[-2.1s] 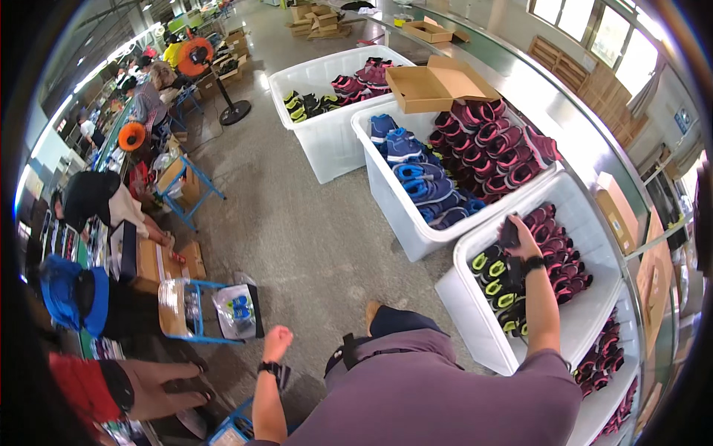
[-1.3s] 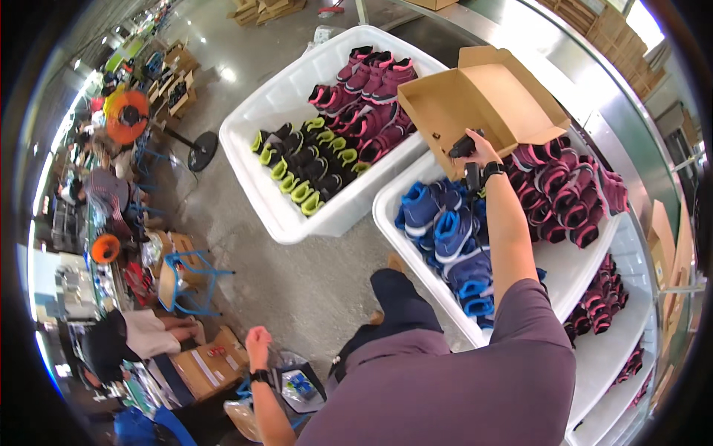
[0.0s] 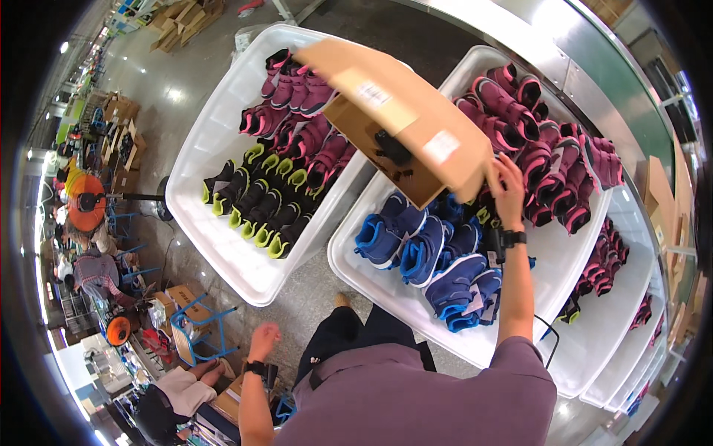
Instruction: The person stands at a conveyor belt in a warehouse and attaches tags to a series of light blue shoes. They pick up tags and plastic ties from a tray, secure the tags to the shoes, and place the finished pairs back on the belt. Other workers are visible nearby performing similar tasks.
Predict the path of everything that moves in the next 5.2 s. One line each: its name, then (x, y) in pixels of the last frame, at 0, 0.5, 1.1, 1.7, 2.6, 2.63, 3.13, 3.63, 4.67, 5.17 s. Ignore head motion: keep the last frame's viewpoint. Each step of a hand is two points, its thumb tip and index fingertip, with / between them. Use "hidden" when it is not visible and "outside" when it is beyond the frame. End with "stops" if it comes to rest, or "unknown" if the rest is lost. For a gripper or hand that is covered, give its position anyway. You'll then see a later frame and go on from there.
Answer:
brown cardboard shoe box: (399, 125) (396, 134) (400, 129) (398, 121) (493, 8) (495, 8) (472, 13) hidden hidden hidden
left hand: (276, 329)/(278, 327) (282, 316)/(284, 314) (292, 295)/(294, 294) (293, 293)/(295, 294) (296, 317)/(294, 314) (296, 316)/(294, 313) (292, 336)/(291, 337) (311, 366)/(310, 367) (424, 435)/(427, 432) outside/(412, 444)
right hand: (497, 174)/(497, 160) (434, 192)/(444, 193) (442, 179)/(467, 192) (435, 169)/(432, 166) (544, 38)/(537, 41) (546, 39)/(539, 42) (487, 39)/(482, 39) (390, 24)/(389, 23) (277, 346)/(276, 341) (252, 424)/(251, 421)

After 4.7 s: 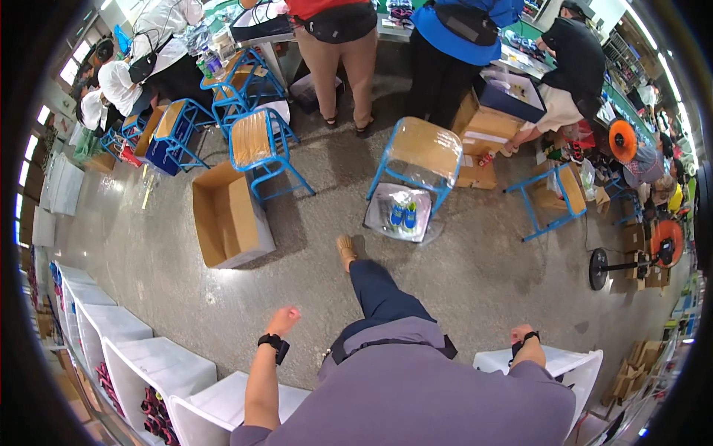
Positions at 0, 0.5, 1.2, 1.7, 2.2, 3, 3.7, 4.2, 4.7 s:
left hand: (297, 317)/(295, 317) (283, 248)/(284, 252) (276, 135)/(273, 137) (300, 115)/(296, 122) (331, 105)/(328, 125) (370, 113)/(368, 110) (378, 105)/(373, 105) (372, 110)/(362, 110) (391, 73)/(392, 74)
right hand: (508, 333)/(510, 337) (511, 184)/(511, 186) (448, 189)/(446, 189) (445, 189)/(442, 191) (411, 122)/(425, 131) (412, 116)/(406, 120) (413, 120)/(415, 131) (411, 113)/(413, 130) (420, 105)/(416, 116)

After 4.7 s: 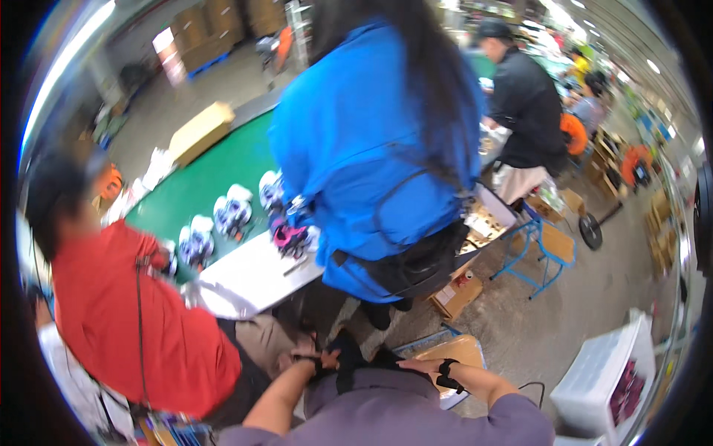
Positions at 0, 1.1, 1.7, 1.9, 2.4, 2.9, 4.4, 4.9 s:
left hand: (344, 362)/(337, 345) (339, 380)/(335, 378) (336, 374)/(335, 378) (329, 369)/(330, 370) (340, 367)/(337, 366) (318, 273)/(316, 271) (345, 235)/(342, 212) (341, 222)/(333, 202)
right hand: (401, 368)/(398, 363) (409, 393)/(397, 388) (391, 380)/(394, 376) (389, 377)/(392, 374) (392, 370)/(392, 365) (413, 373)/(413, 365) (432, 350)/(433, 349) (429, 337)/(431, 334)

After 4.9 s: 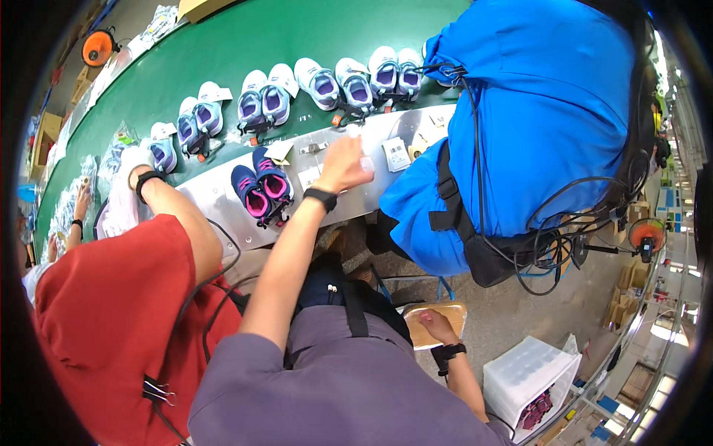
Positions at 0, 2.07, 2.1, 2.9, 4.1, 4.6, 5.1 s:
stack of green and white tags: (359, 151) (425, 300) (424, 302) (370, 241) hidden hidden hidden
left hand: (366, 169)/(362, 136) (423, 324)/(437, 281) (421, 325)/(437, 282) (380, 255)/(360, 226) (404, 159)/(405, 155) (421, 139)/(413, 140) (426, 141)/(422, 145)
right hand: (419, 320)/(421, 316) (433, 315)/(436, 313) (434, 316)/(437, 313) (412, 339)/(411, 322) (414, 364)/(411, 359) (414, 386)/(412, 385) (459, 340)/(457, 338)

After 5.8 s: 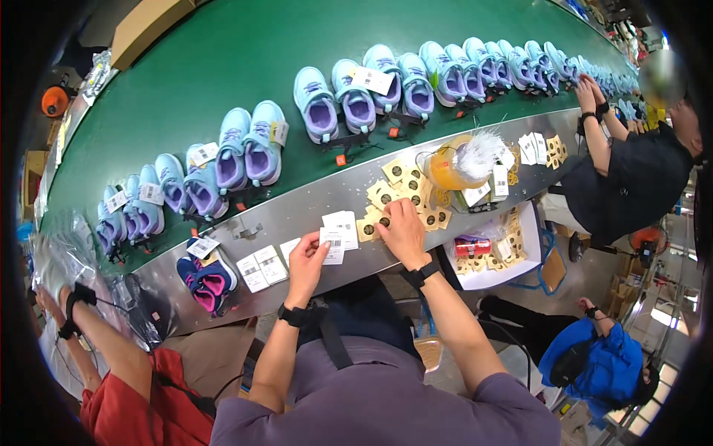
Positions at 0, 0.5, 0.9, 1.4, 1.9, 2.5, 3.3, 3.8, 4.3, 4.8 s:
white barcode tag with yellow tag: (332, 248) (414, 220) (455, 202) (503, 142) (458, 141) (488, 108) (510, 105) (504, 59) (498, 30) (464, 42)
left hand: (328, 241)/(329, 236) (404, 212)/(405, 206) (448, 194)/(445, 181) (500, 157)/(499, 152) (448, 143)/(442, 133) (479, 109)/(472, 98) (503, 119)/(506, 104) (498, 107)/(498, 92) (449, 61)/(448, 60) (442, 68)/(442, 70)
right hand: (380, 221)/(390, 210) (428, 209)/(420, 204) (462, 187)/(457, 181) (511, 123)/(505, 122) (548, 114)/(536, 104) (501, 109)/(492, 80) (514, 106)/(510, 86) (498, 83)/(496, 80) (485, 40)/(476, 27) (458, 60)/(458, 60)

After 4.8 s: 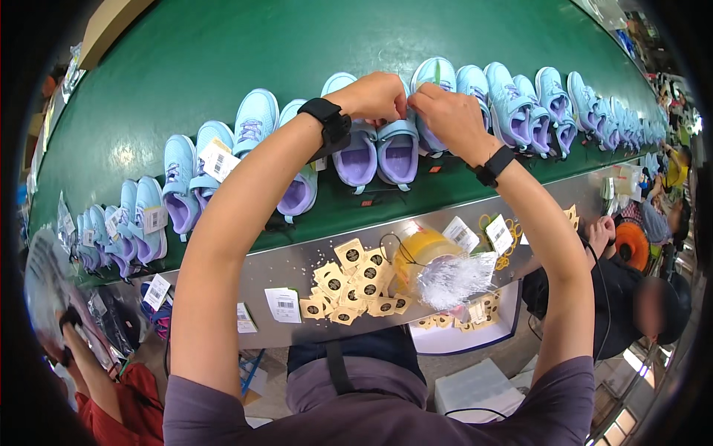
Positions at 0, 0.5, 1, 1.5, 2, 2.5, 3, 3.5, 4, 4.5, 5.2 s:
white barcode tag with yellow tag: (437, 76) (407, 86) hidden hidden hidden (438, 124) stops
white barcode tag with yellow tag: (284, 304) (284, 304) (284, 304) (284, 304) (284, 304) (284, 304) (283, 286) (345, 309) (359, 279) (396, 281) (451, 283)
left hand: (395, 118)/(397, 119) (383, 111)/(383, 111) (370, 99)/(376, 95) (377, 109)/(372, 87) (364, 113)/(363, 91) (280, 281)/(269, 286) (275, 283)/(274, 286) (343, 315)/(344, 308) (367, 277)/(364, 254) (445, 281)/(446, 262) (461, 297)/(455, 278)
right hand: (422, 106)/(423, 105) (398, 113)/(402, 109) (405, 94)/(393, 90) (388, 96)/(380, 86) (378, 105)/(378, 101) (367, 302)/(369, 291) (378, 291)/(385, 283) (379, 311)/(376, 306) (428, 246)/(439, 241) (489, 336)/(501, 340) (483, 304)/(500, 288)

